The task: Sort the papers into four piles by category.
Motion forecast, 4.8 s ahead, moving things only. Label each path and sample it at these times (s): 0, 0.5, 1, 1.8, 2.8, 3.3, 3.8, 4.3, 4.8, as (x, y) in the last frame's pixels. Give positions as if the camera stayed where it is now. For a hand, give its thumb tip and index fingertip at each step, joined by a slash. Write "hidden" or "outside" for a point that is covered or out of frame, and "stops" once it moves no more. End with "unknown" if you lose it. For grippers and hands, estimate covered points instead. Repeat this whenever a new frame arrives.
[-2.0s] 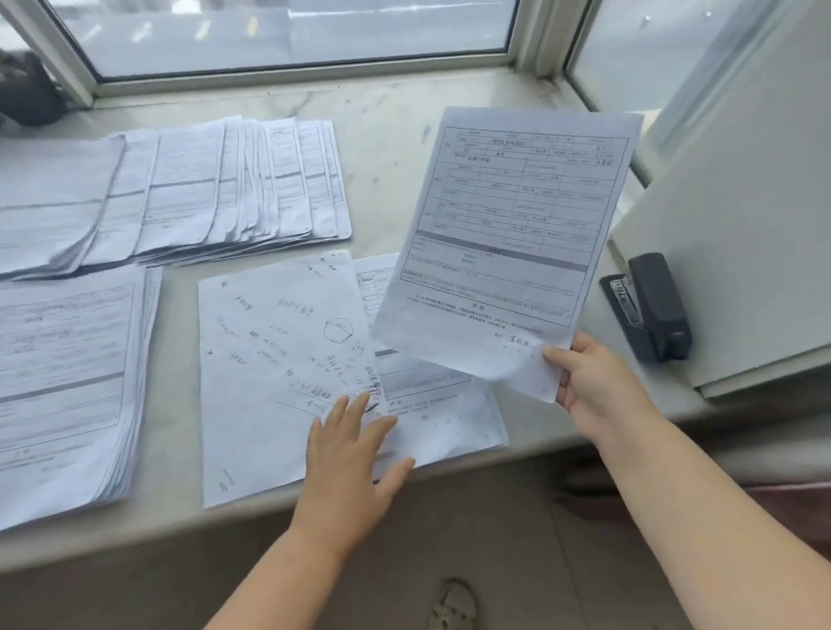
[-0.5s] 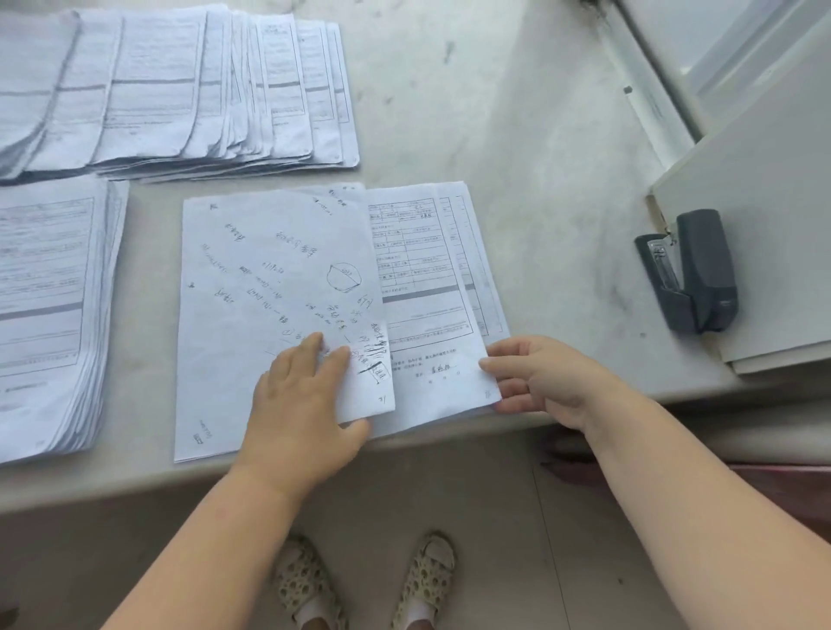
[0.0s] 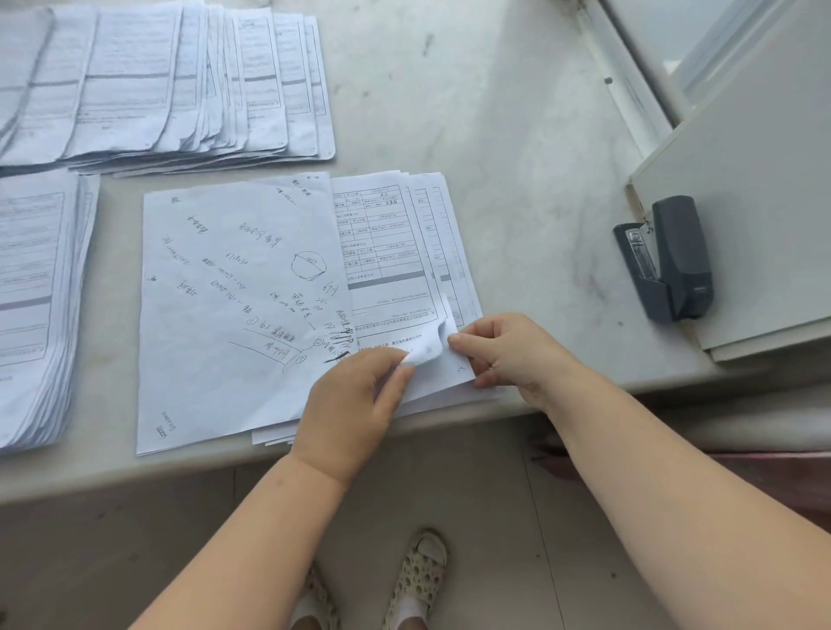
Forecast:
printed form sheets: (29, 305) (29, 305) (29, 305) (29, 305) outside outside outside outside outside
left hand: (412, 368)/(411, 371) (410, 359)/(405, 385) (300, 432)/(321, 413) outside outside outside outside outside outside
right hand: (445, 340)/(450, 351) (517, 310)/(507, 331) (358, 357)/(347, 371) (32, 417)/(54, 346) (14, 409)/(45, 317) (14, 366)/(45, 330) outside/(12, 368) outside/(26, 385) outside

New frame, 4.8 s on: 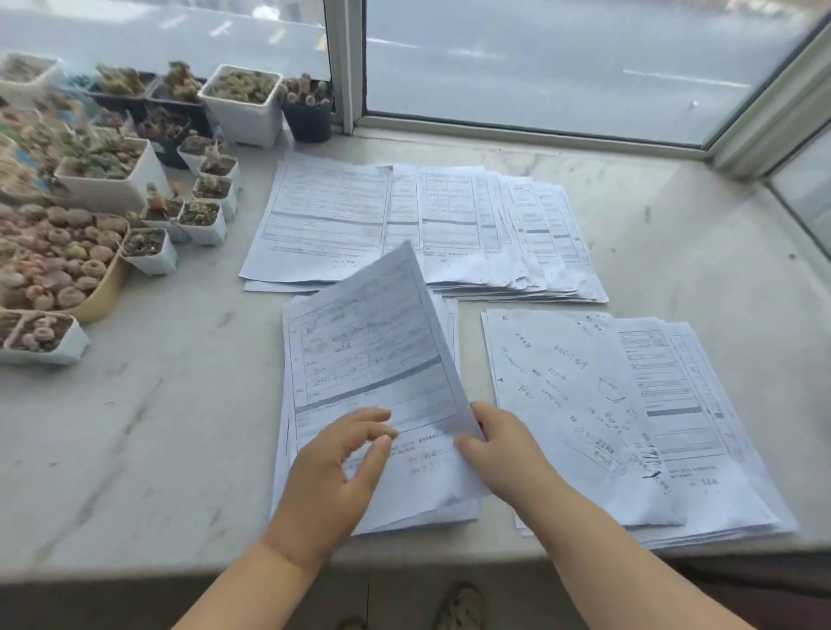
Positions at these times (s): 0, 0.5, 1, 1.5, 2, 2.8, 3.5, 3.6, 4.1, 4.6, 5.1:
printed form sheets: (379, 383) (564, 170) (450, 157) (377, 151) (464, 126) (430, 221) stops
fanned stack of printed forms: (422, 227) (422, 227) (416, 234) (400, 236) (388, 216) (418, 229) stops
left hand: (391, 442)/(402, 439) (376, 277)/(368, 250) (395, 276)/(380, 251) (358, 247)/(371, 227) (323, 244)/(330, 240) (390, 282)/(398, 259) (403, 448)/(406, 436) (426, 492)/(413, 468) (436, 522)/(427, 498) (439, 530)/(423, 500) (424, 505)/(425, 501)
right hand: (467, 440)/(449, 436) (566, 248)/(571, 228) (463, 224)/(454, 218) (417, 213)/(409, 203) (488, 191)/(483, 169) (455, 245)/(460, 235) (471, 440)/(472, 441) (473, 444)/(472, 448) (465, 481)/(450, 477) (452, 488)/(451, 481) (465, 465)/(450, 480)

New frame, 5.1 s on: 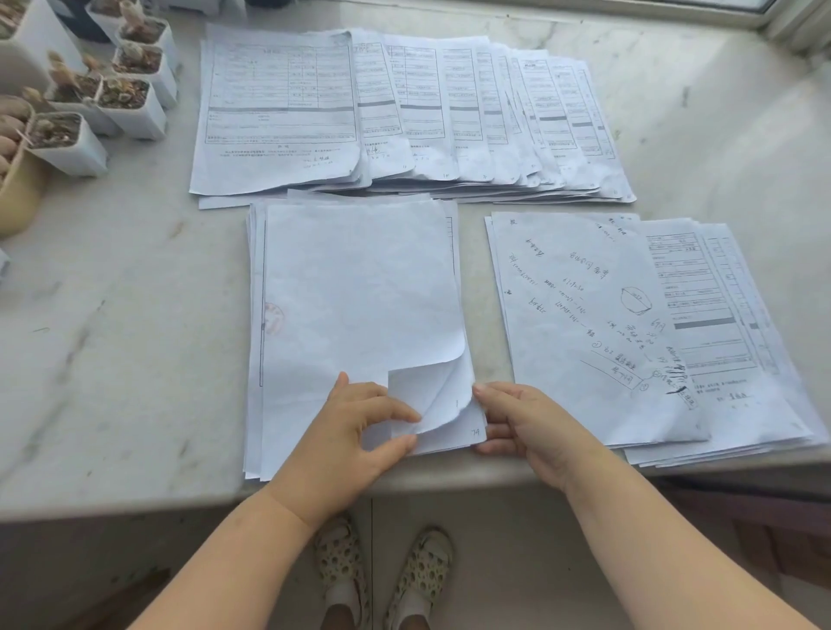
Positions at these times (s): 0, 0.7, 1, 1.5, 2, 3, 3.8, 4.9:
left hand: (420, 432)/(421, 428) (438, 439)/(426, 413) (442, 446)/(426, 416) (395, 398)/(382, 355) (432, 403)/(417, 394) (410, 403)/(385, 417) (420, 436)/(404, 406) (421, 469)/(411, 402)
right hand: (467, 387)/(450, 404) (481, 423)/(447, 401) (474, 417)/(448, 402) (508, 369)/(494, 368) (454, 364)/(434, 363) (413, 347)/(422, 383) (425, 388)/(438, 400) (442, 372)/(421, 365)

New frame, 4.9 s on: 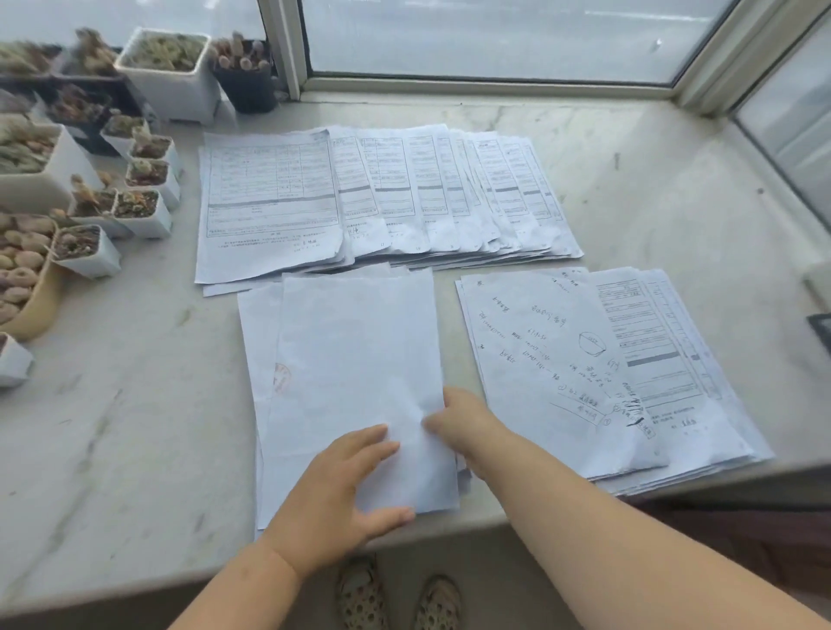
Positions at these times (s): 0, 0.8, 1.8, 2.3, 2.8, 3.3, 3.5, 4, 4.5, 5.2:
blank sheets with red stamp: (364, 390) (674, 157) (618, 196) (581, 194) stops
printed form sheets: hidden (326, 363) (326, 363) (326, 363) (326, 363) (326, 363) (326, 363) (341, 389) (348, 377) (348, 373)
left hand: (415, 517)/(403, 455) (597, 197)/(590, 177) (513, 236)/(513, 205) (570, 249)/(545, 226) (448, 354)/(442, 340) (440, 511)/(420, 465) (434, 508)/(422, 467) (394, 450)/(388, 465) (403, 444)/(402, 399) (442, 487)/(432, 442)
right hand: (429, 424)/(410, 419) (715, 201)/(704, 199) (658, 220)/(655, 218) (615, 198)/(618, 197) (534, 366)/(533, 371) (457, 454)/(462, 437) (464, 458)/(460, 431) (471, 434)/(462, 442) (461, 468)/(469, 459) (448, 439)/(459, 451)

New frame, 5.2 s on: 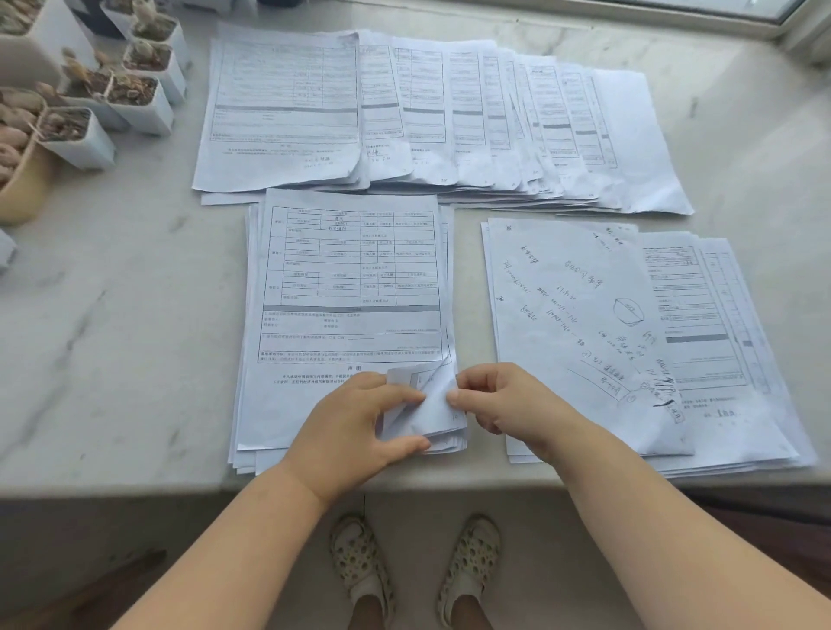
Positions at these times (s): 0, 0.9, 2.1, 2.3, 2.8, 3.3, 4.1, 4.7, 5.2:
printed form sheets: (351, 314) (350, 320) (611, 53) (585, 48) (665, 4) (598, 127) (627, 131) stops
fanned stack of printed forms: (406, 121) (406, 121) (409, 131) (412, 128) (392, 132) (423, 131) (435, 127) (432, 129) (425, 125)
left hand: (431, 443)/(429, 395) (365, 365)/(395, 365) (609, 190)/(584, 156) (625, 156)/(584, 159) (551, 144)/(561, 157) (589, 115)/(575, 119) (626, 187)/(607, 182) (610, 157)/(600, 174) (611, 191)/(612, 194)
right hand: (447, 394)/(456, 408) (421, 358)/(417, 368) (665, 127)/(642, 125) (646, 123)/(644, 111) (696, 82)/(697, 53) (655, 168)/(644, 149) (618, 175)/(639, 176) (622, 170)/(633, 176) (731, 181)/(723, 176)

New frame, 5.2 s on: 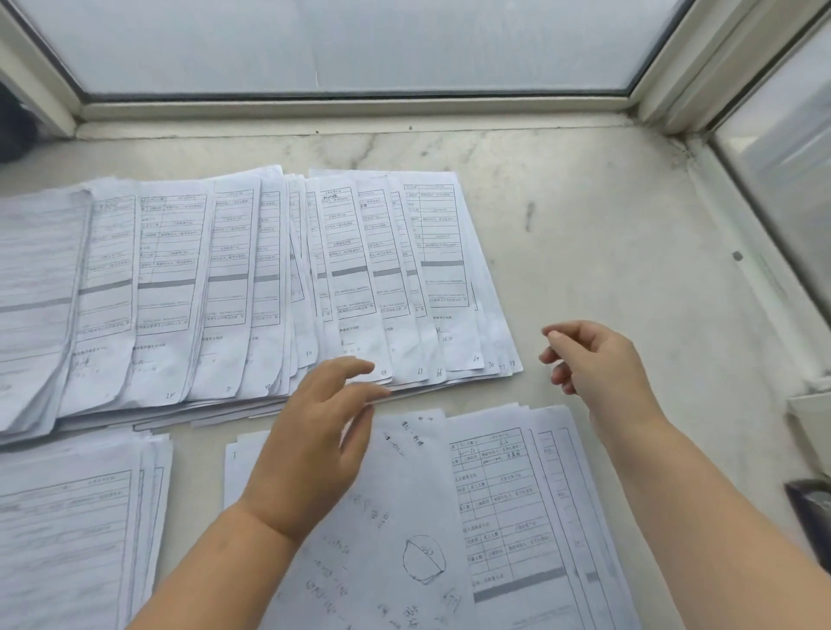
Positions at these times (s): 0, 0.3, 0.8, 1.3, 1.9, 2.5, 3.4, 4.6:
printed form sheets: (58, 539) (58, 539) (58, 539) (58, 539) (69, 602) (86, 588) (70, 609) (79, 576)
left hand: (370, 405)/(385, 396) (138, 600)/(178, 569) outside outside outside outside outside outside
right hand: (555, 338)/(542, 335) (418, 523)/(404, 528) outside outside outside outside outside outside

